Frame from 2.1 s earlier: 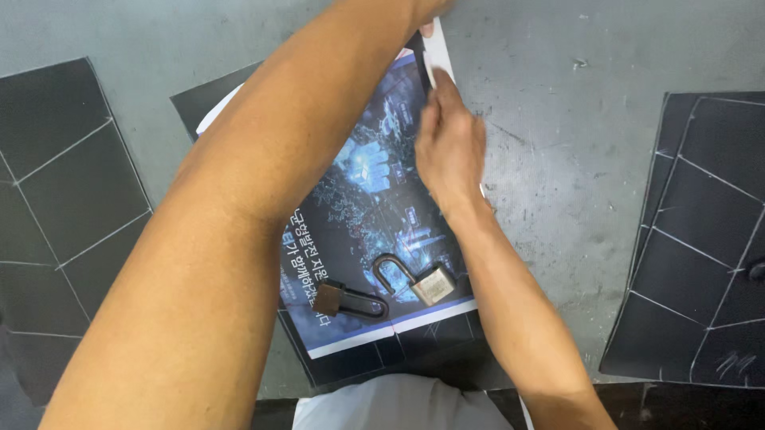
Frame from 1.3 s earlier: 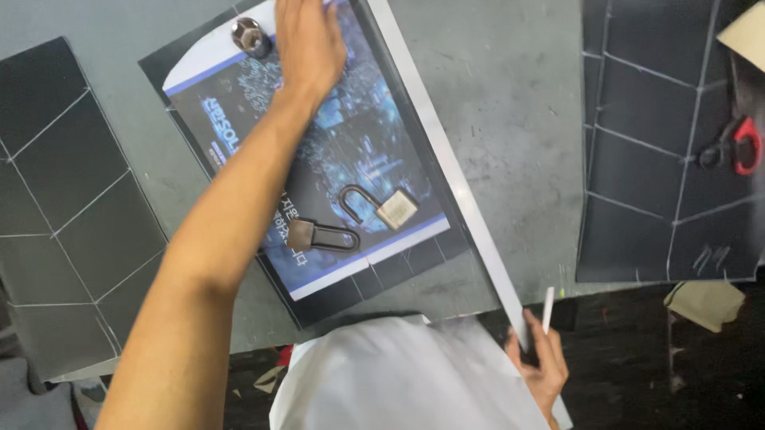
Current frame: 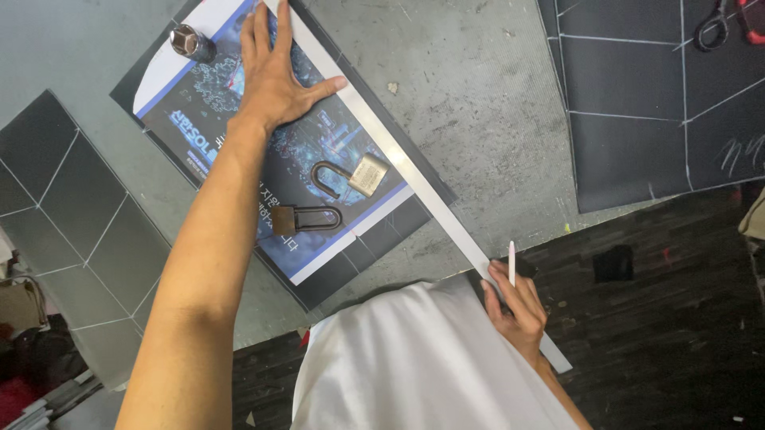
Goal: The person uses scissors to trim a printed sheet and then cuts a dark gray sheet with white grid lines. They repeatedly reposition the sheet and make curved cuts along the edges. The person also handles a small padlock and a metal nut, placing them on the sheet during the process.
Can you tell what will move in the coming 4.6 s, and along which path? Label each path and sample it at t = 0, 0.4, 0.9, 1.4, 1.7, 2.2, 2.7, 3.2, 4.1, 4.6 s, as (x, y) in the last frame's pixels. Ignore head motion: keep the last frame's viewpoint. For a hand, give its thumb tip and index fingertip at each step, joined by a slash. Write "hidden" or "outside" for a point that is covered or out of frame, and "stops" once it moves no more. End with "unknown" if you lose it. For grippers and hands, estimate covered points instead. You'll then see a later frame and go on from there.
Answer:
long metal ruler: (415, 179) (422, 176) (426, 179) (423, 178) (421, 176) (399, 147) (372, 125) (396, 162) (475, 84) (475, 84)
white marking pencil: (512, 265) (510, 258) (509, 258) (514, 256) (492, 196) (422, 140) (467, 200) (511, 260) (669, 17) (669, 17)
scissors with red and black handles: (729, 18) (729, 18) (729, 18) (729, 18) (729, 18) (729, 18) (729, 18) (729, 18) (742, 8) (749, 2)
left hand: (343, 93)/(286, 1) (351, 98)/(293, 4) (352, 99)/(293, 4) (354, 100)/(291, 6) (356, 100)/(290, 1) (357, 97)/(289, 6) (357, 101)/outside (361, 100)/(291, 1) (283, 293)/(256, 288) (305, 300)/(292, 296)
right hand: (485, 285)/(492, 265) (489, 281)/(489, 258) (489, 279)/(490, 257) (494, 277)/(494, 257) (493, 217)/(498, 180) (429, 149)/(415, 127) outside (494, 289)/(487, 260) (700, 25)/outside (734, 29)/outside

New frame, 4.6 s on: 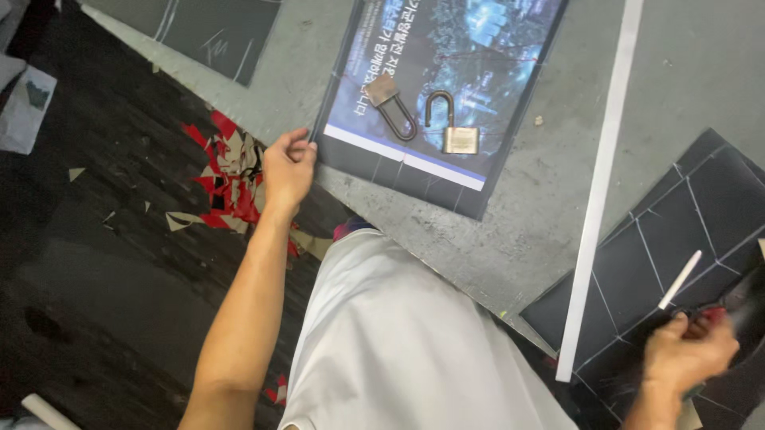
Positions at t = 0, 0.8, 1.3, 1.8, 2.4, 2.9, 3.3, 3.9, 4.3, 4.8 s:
scissors with red and black handles: (705, 318) (482, 292) (462, 277) (461, 270) (461, 266) (466, 253) (468, 248) (470, 245) (475, 231) (481, 218)
left hand: (312, 147)/(304, 134) (483, 168)/(498, 126) (468, 198)/(510, 133) stops
right hand: (685, 321)/(713, 317) (463, 335)/(468, 316) (428, 306)/(443, 293) (424, 296)/(440, 287) (427, 287)/(444, 281) (430, 272)/(450, 265) (433, 267)/(449, 261) (434, 264)/(448, 262) (438, 252)/(454, 251) (443, 239)/(461, 237)

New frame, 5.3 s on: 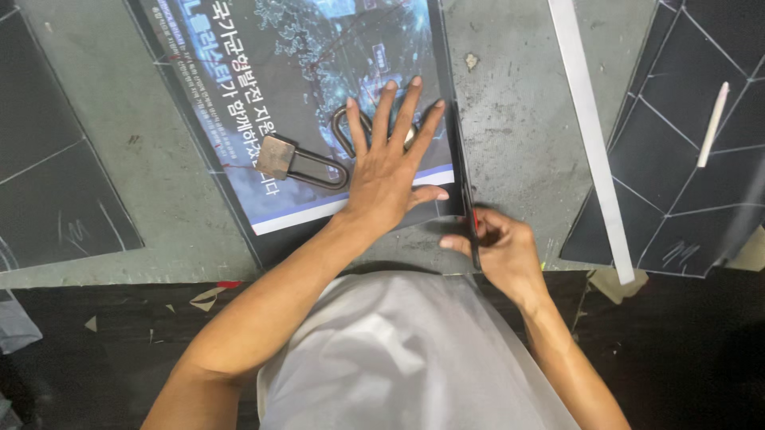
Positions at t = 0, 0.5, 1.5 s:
scissors with red and black handles: (467, 189) (465, 173) (462, 141)
right hand: (447, 245)/(461, 225) (446, 227)/(459, 207) (439, 194)/(450, 179)

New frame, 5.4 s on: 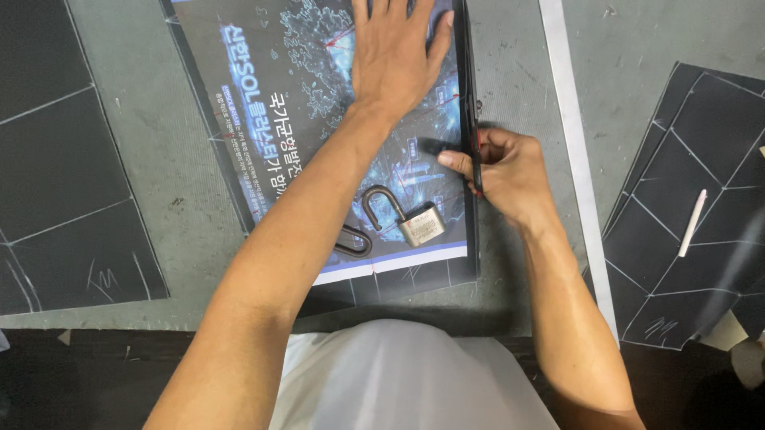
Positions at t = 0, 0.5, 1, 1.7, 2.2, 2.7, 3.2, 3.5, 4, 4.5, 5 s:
scissors with red and black handles: (473, 105) (473, 83) (473, 71) (473, 52) (473, 49) (485, 36) outside outside outside outside outside
right hand: (443, 158)/(456, 151) (442, 138)/(454, 134) (442, 127)/(455, 119) (442, 109)/(457, 105) (443, 106)/(456, 106) (477, 98)/(472, 99) (572, 39)/(559, 15) (570, 39)/(563, 12) (571, 45)/(564, 21) (566, 29)/(560, 3) (552, 20)/outside

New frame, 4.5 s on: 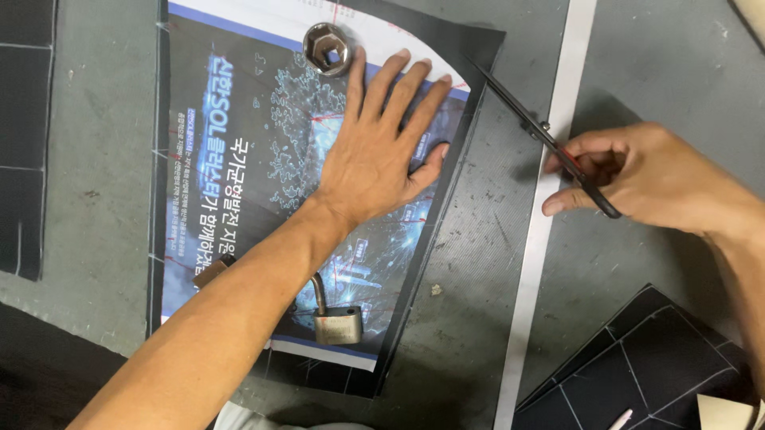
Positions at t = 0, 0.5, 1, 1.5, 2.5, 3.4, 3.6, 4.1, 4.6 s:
scissors with red and black handles: (541, 131) (530, 116) (533, 105) (526, 87) (511, 56) (550, 27) (583, 146) outside (370, 420)
thin dark offcut with pale backing: hidden hidden hidden hidden hidden hidden hidden (428, 244) (71, 384)
left hand: (444, 150)/(446, 83) (445, 151)/(445, 79) (444, 150)/(445, 78) (444, 148)/(442, 77) (446, 151)/(445, 80) (444, 151)/(467, 77) (447, 151)/(468, 68) (441, 268)/(486, 246) (64, 391)/(61, 364)
right hand: (553, 210)/(561, 180) (542, 197)/(552, 155) (547, 188)/(563, 146) (543, 170)/(551, 137) (542, 136)/(550, 99) (530, 91)/(557, 64) (564, 225)/(576, 190) outside outside

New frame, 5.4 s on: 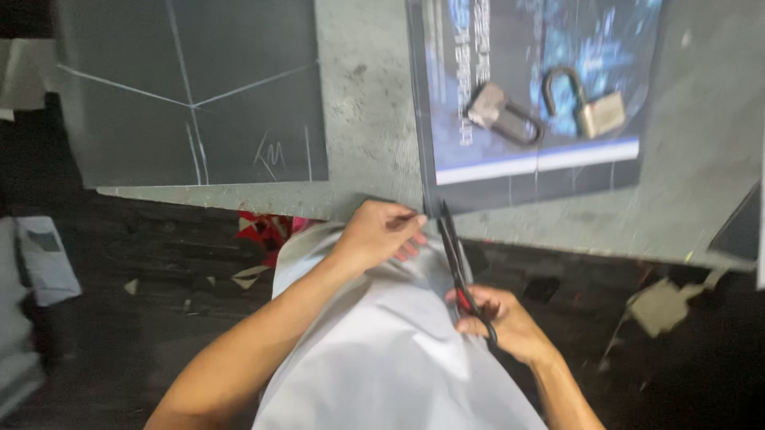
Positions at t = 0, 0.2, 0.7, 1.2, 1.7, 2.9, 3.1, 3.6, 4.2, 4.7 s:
scissors with red and black handles: (458, 272) (448, 275) (440, 275) (437, 273) (437, 272) (428, 198) (429, 191) (427, 156) (416, 89) (412, 38)
thin dark gray edge strip: hidden hidden hidden hidden hidden (415, 197) (416, 193) (416, 186) (415, 185) (414, 178)
left hand: (421, 219)/(422, 223) (423, 221)/(424, 228) (425, 219)/(424, 223) (425, 220)/(424, 222) (424, 219)/(423, 223) (416, 225)/(416, 227) (417, 226)/(415, 230) (417, 228)/(413, 239) (417, 232)/(415, 236) (415, 234)/(415, 238)
right hand: (454, 329)/(449, 302) (437, 331)/(437, 303) (424, 325)/(428, 299) (417, 324)/(426, 299) (418, 321)/(427, 299) (413, 251)/(416, 231) (412, 242)/(418, 225) (409, 210)/(417, 197) (396, 146)/(407, 140) (389, 95)/(399, 92)

